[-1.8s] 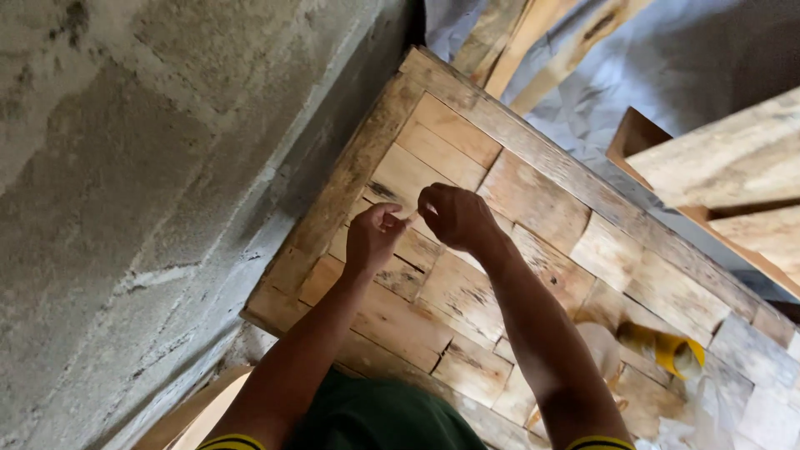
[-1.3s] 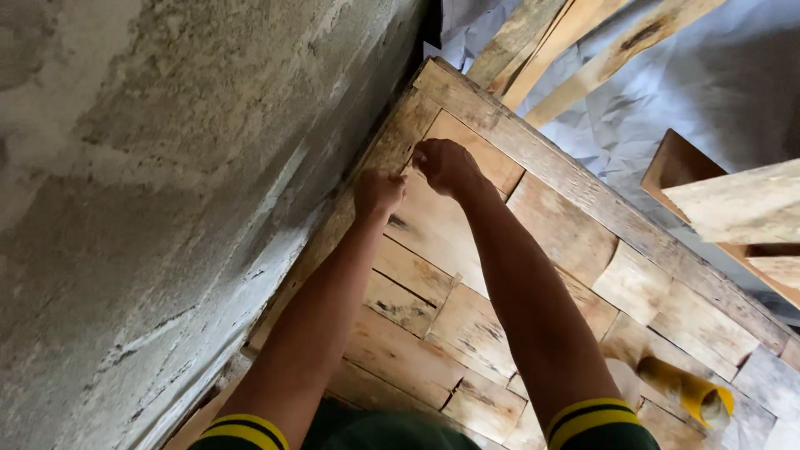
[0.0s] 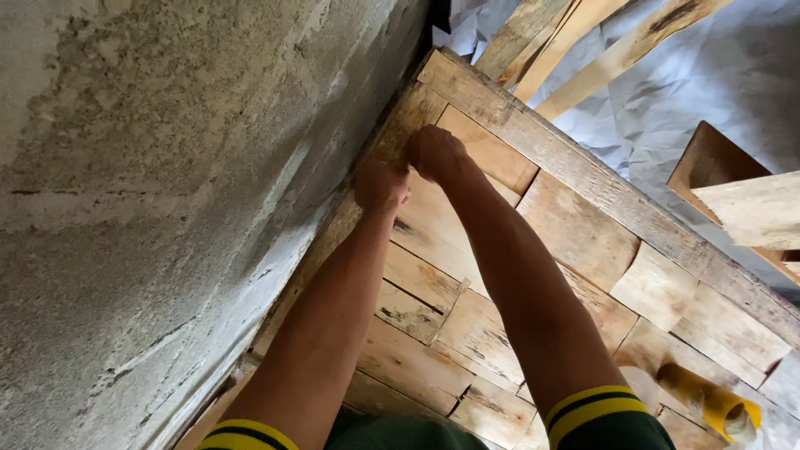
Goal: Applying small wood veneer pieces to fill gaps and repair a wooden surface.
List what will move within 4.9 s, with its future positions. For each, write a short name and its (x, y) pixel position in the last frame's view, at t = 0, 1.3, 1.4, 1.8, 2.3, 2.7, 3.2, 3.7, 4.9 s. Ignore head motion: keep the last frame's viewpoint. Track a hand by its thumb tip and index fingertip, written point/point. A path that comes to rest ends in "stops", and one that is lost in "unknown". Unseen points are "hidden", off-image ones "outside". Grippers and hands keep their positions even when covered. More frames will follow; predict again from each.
red utility knife: hidden hidden hidden (528, 367) (537, 377) (465, 231) (438, 197) (435, 192) (471, 269)
small strip of veneer tape: (409, 169) hidden hidden hidden hidden hidden (404, 177) (403, 176) (443, 215)
left hand: (409, 151)/(405, 189) (401, 176)/(392, 191) (403, 176)/(397, 184) (400, 181)/(399, 184) (402, 186)/(401, 193) (402, 182)/(399, 189) (405, 180)/(401, 186) (406, 181)/(402, 184) (437, 209)/(437, 208)
right hand: (423, 165)/(411, 165) (478, 218)/(490, 209) (508, 277)/(519, 267) (514, 389)/(539, 375) (527, 386)/(542, 377) (474, 250)/(482, 238) (454, 206)/(459, 204) (452, 205)/(455, 199) (478, 229)/(473, 223)

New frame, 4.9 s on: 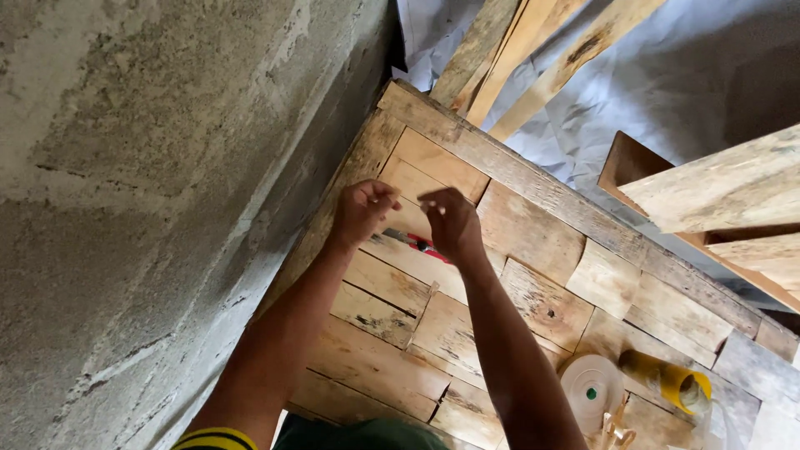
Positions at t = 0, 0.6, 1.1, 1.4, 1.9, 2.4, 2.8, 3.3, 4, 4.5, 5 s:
red utility knife: (420, 245) (420, 245) (420, 245) (420, 245) (420, 245) (420, 245) (420, 245) (420, 245) (420, 245) (421, 246) (445, 200)
small strip of veneer tape: (400, 200) (410, 191) (411, 164) (407, 138) (411, 130) (410, 129) (411, 126) (406, 130) (414, 137) (398, 138) (400, 139)
left hand: (394, 194)/(394, 195) (408, 193)/(408, 192) (409, 167)/(406, 157) (408, 146)/(402, 152) (408, 133)/(399, 140) (402, 135)/(398, 146) (402, 133)/(397, 146) (402, 134)/(398, 149) (408, 134)/(400, 147) (394, 142)/(388, 148) (395, 143)/(389, 152)
right hand: (428, 205)/(424, 201) (412, 192)/(415, 190) (413, 166)/(416, 159) (415, 126)/(418, 124) (417, 124)/(418, 124) (412, 126)/(412, 127) (416, 122)/(412, 124) (416, 126)/(437, 102) (427, 132)/(434, 100) (416, 273)/(426, 244) (447, 209)/(447, 211)

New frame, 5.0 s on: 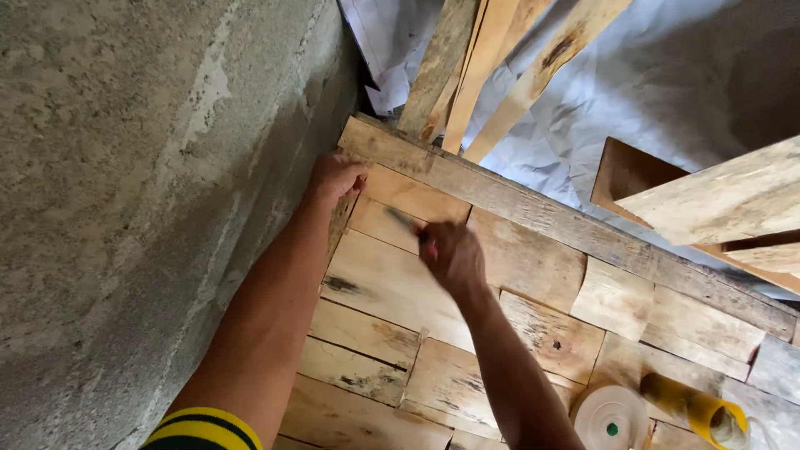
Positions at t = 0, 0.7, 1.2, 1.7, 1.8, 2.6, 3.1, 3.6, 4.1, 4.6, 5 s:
red utility knife: (419, 233) (392, 173) (388, 170) (396, 251) (386, 261) stops
small strip of veneer tape: (370, 165) hidden hidden (353, 153) (343, 149) hidden hidden (353, 187) (347, 197) (392, 139) (366, 148)
left hand: (366, 170)/(360, 180) (367, 175)/(362, 183) (367, 171)/(367, 180) (352, 158)/(356, 157) (344, 163)/(338, 149) (349, 187)/(330, 153) (346, 190)/(332, 154) (339, 184)/(343, 175) (341, 204)/(343, 187) (322, 191)/(325, 167) (361, 185)/(342, 149)
right hand: (424, 238)/(424, 240) (406, 181)/(408, 176) (396, 182)/(400, 176) (403, 255)/(405, 250) (393, 266)/(395, 250) (375, 178)/(368, 142) (393, 182)/(368, 151) (368, 166)/(358, 173) (359, 186)/(355, 190) (400, 137)/(400, 136) (379, 134)/(376, 132)

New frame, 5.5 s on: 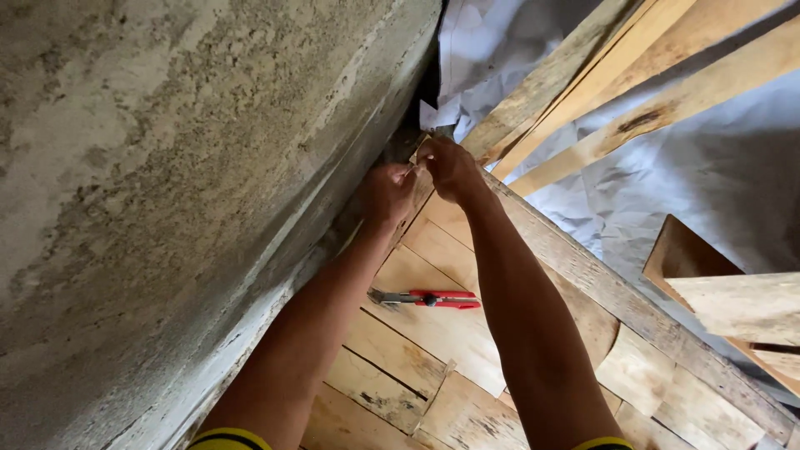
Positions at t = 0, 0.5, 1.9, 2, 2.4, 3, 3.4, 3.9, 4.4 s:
left hand: (415, 169)/(408, 171) (412, 158)/(400, 166) (415, 166)/(406, 178) (414, 165)/(406, 177) (417, 167)/(406, 177) (408, 170)/(396, 174) (423, 162)/(404, 170) (406, 172)/(393, 180) (399, 176)/(392, 178)
right hand: (425, 160)/(422, 161) (434, 159)/(417, 156) (433, 147)/(440, 143) (436, 150)/(438, 146) (431, 155)/(438, 148) (428, 156)/(441, 142) (423, 163)/(441, 132) (437, 288)/(441, 256) (439, 296)/(445, 292)

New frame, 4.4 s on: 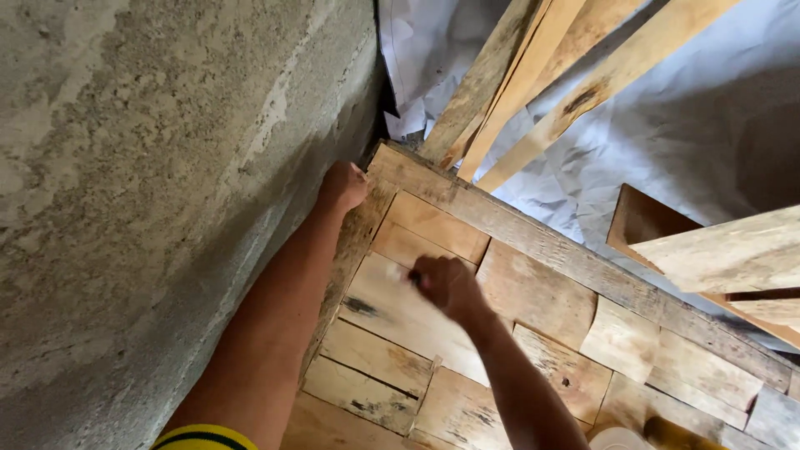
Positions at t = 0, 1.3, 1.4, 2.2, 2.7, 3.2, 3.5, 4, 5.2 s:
red utility knife: (411, 275) (386, 184) (389, 189) (440, 341) (408, 423) (409, 413) (407, 395) stops
small strip of veneer tape: hidden hidden hidden (368, 175) (334, 199) (410, 367) outside outside outside
left hand: (361, 178)/(356, 181) (363, 177)/(357, 175) (362, 174)/(357, 173) (369, 176)/(312, 170) (335, 207)/(329, 191) (339, 391)/(393, 371) (374, 439)/(430, 432) outside (624, 449)/(607, 426)
right hand: (412, 283)/(417, 278) (395, 200)/(400, 195) (397, 202)/(403, 198) (440, 358)/(455, 356) (419, 446)/(426, 440) outside outside outside outside

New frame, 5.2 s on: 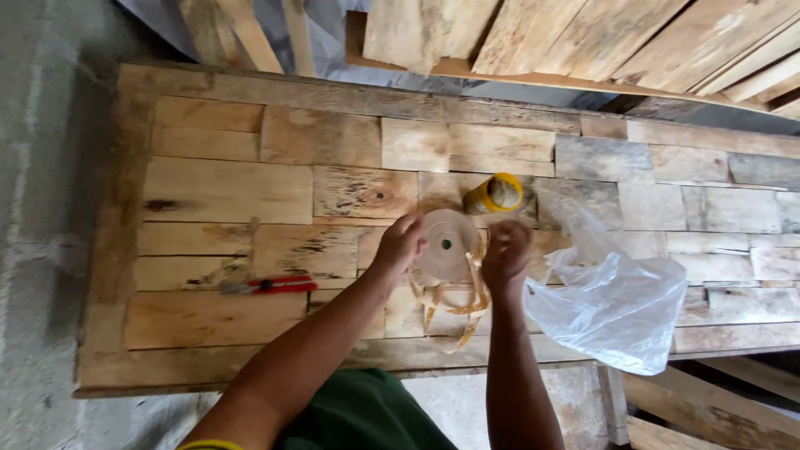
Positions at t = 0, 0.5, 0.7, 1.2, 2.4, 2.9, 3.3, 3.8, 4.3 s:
small strip of veneer tape: (492, 229) (514, 192) (510, 193) (524, 197) (499, 185) (510, 193) (506, 197) (418, 240) (337, 269)
left hand: (419, 218)/(422, 216) (487, 194)/(481, 174) (501, 187)/(486, 175) (505, 180)/(484, 170) (498, 185)/(486, 173) (504, 193)/(494, 172) (495, 189)/(479, 178) (411, 237)/(392, 224) (329, 271)/(307, 260)
right hand: (493, 228)/(498, 227) (521, 197)/(514, 194) (521, 195)/(511, 192) (534, 203)/(525, 198) (538, 200)/(566, 180) (523, 188)/(528, 184) (518, 195)/(526, 190) (422, 238)/(429, 226) (344, 263)/(354, 251)

